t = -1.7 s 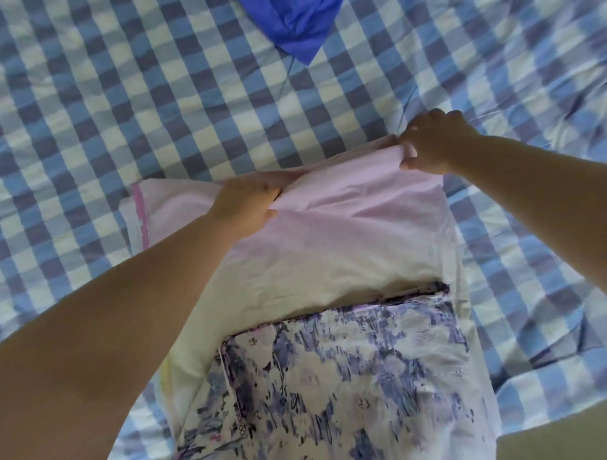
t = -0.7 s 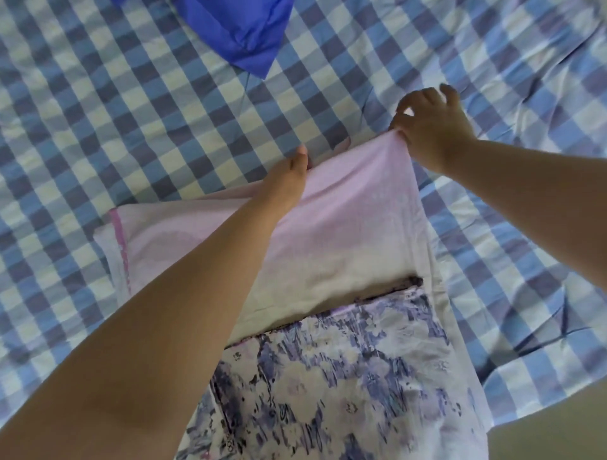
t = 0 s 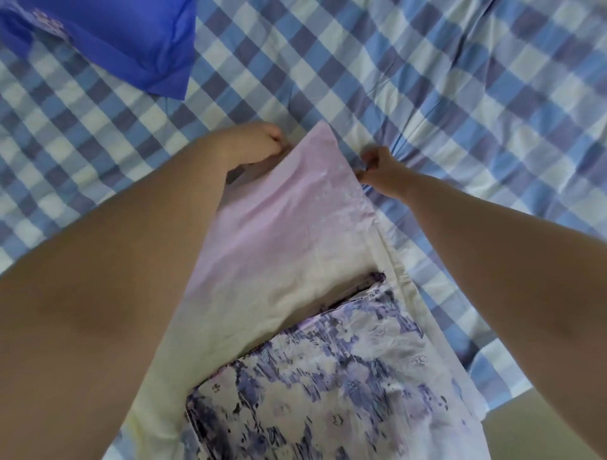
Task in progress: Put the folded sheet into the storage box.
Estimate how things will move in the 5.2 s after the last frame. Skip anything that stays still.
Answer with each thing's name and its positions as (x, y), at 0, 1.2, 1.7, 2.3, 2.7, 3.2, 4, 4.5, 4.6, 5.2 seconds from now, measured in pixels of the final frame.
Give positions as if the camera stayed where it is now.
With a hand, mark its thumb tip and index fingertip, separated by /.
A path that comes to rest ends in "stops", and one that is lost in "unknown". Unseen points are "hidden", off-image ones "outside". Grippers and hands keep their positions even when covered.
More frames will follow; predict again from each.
pale pink floral sheet: (294, 313) (268, 339) (259, 449) (257, 361) (260, 336) (262, 360) (286, 416) outside outside outside
left hand: (285, 144)/(287, 155) (252, 382)/(230, 351) outside (146, 376)/(104, 345) outside outside outside outside outside outside
right hand: (348, 176)/(361, 158) (324, 329)/(340, 293) (384, 429)/(414, 404) (307, 276)/(326, 227) (375, 375)/(420, 339) (450, 417)/(478, 406) (507, 458)/(499, 440) outside/(465, 449) outside outside

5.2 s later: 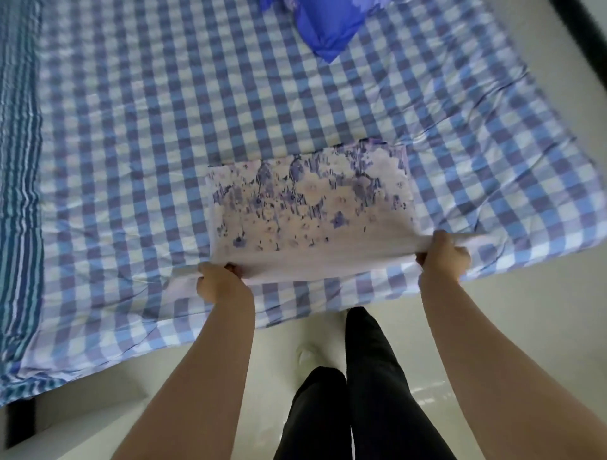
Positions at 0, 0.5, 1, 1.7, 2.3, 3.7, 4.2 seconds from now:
pale pink floral sheet: (318, 216) (309, 185) (314, 192) (314, 181) (354, 171) (271, 231) outside
left hand: (205, 266)/(221, 262) (275, 190)/(254, 183) (235, 222)/(233, 244) (262, 195)/(250, 187) (365, 186)/(359, 177) (263, 240)/(264, 189) outside
right hand: (436, 235)/(434, 237) (350, 158)/(357, 152) (291, 208)/(292, 176) (313, 231)/(308, 220) (374, 163)/(382, 169) (266, 213)/(259, 208) outside

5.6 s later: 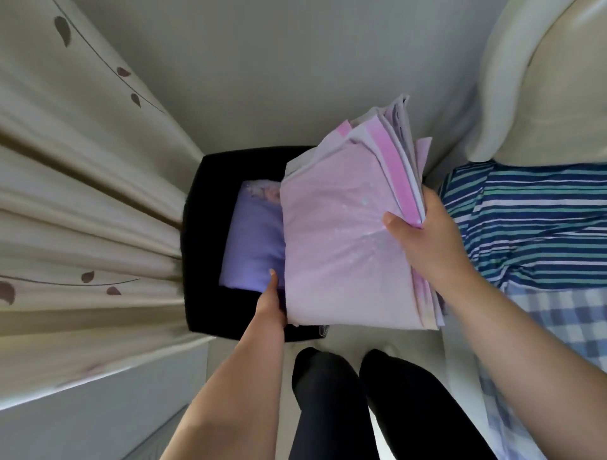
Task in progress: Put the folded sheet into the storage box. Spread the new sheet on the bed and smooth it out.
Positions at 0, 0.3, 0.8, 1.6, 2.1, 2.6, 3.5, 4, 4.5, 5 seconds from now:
pale pink floral sheet: (356, 228) (356, 226) (325, 227) (278, 286) (278, 286) (278, 286) hidden hidden hidden hidden
purple rose-print sheet: (256, 235) (254, 231) (186, 176) (261, 176) (399, 205) outside outside outside outside outside
left hand: (277, 267)/(295, 273) (258, 252)/(263, 272) (158, 179)/(157, 172) (211, 149)/(222, 151) (400, 100)/(420, 119) outside unknown
right hand: (386, 211)/(404, 185) (386, 213)/(402, 186) (345, 203)/(359, 173) (338, 257)/(350, 241) (582, 206)/(529, 217) unknown

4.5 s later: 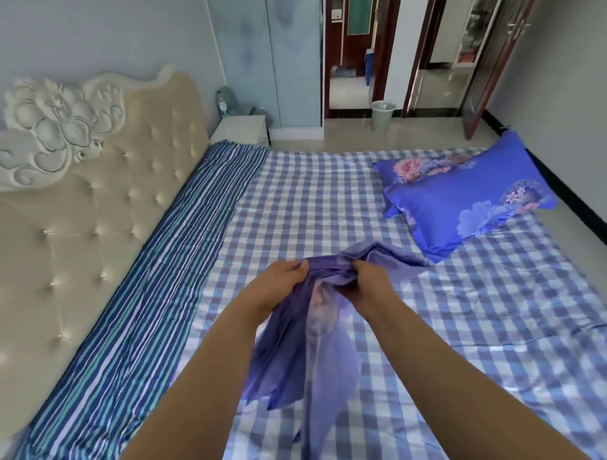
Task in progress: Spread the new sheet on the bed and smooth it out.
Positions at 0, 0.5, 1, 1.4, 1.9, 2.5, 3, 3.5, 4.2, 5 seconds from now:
purple rose-print sheet: (318, 327) (337, 298) (336, 292) (365, 294) (363, 307) (365, 315) (361, 334) (367, 312) (441, 280) (377, 307)
left hand: (306, 261)/(317, 279) (239, 261)/(260, 262) (239, 240)/(241, 263) (260, 216)/(290, 221) (295, 223)/(314, 221) (316, 245)/(328, 257) (311, 271)/(315, 273) (347, 215)/(359, 220) (394, 280)/(383, 263) (368, 230)/(358, 232)
right hand: (344, 265)/(338, 260) (386, 228)/(402, 235) (419, 206)/(418, 208) (382, 208)/(382, 191) (366, 259)/(372, 253) (360, 246)/(366, 252) (388, 249)/(384, 255) (360, 256)/(363, 242) (480, 156)/(464, 162) (399, 210)/(402, 224)

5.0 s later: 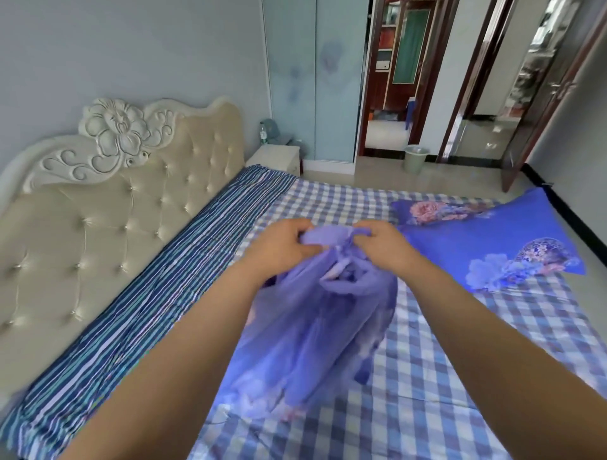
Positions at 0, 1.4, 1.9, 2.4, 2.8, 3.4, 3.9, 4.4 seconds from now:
purple rose-print sheet: (318, 322) (287, 249) (269, 309) (280, 385) (301, 171) (297, 271) (287, 273) (297, 283)
left hand: (320, 249)/(308, 249) (270, 283)/(262, 282) (249, 209)/(239, 195) (226, 338)/(226, 339) (240, 161)/(232, 147) (278, 291)/(282, 293) (262, 350)/(264, 388) (241, 345)/(242, 346)
right hand: (357, 238)/(356, 250) (312, 158)/(299, 163) (347, 345)/(364, 331) (346, 397)/(362, 402) (384, 155)/(383, 144) (276, 318)/(291, 306) (302, 306)/(293, 290) (350, 308)/(345, 302)

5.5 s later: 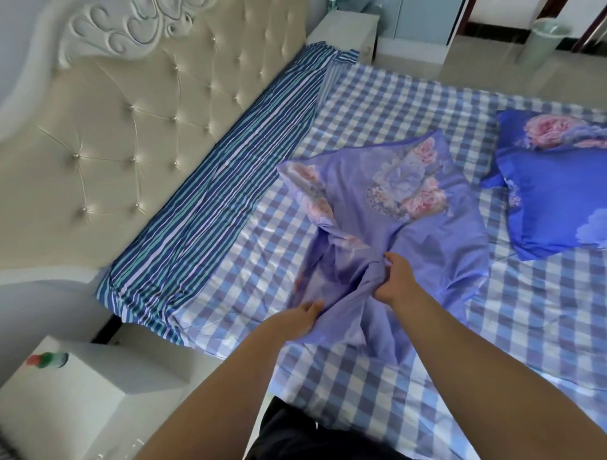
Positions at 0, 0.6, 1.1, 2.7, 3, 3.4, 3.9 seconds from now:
purple rose-print sheet: (389, 242) (379, 260) (375, 262) hidden (357, 283) (349, 273) (361, 292)
left hand: (322, 316)/(317, 321) (327, 238)/(339, 254) (373, 208)/(375, 211) unknown
right hand: (376, 260)/(371, 261) (337, 346)/(329, 343) (424, 300)/(420, 294) unknown

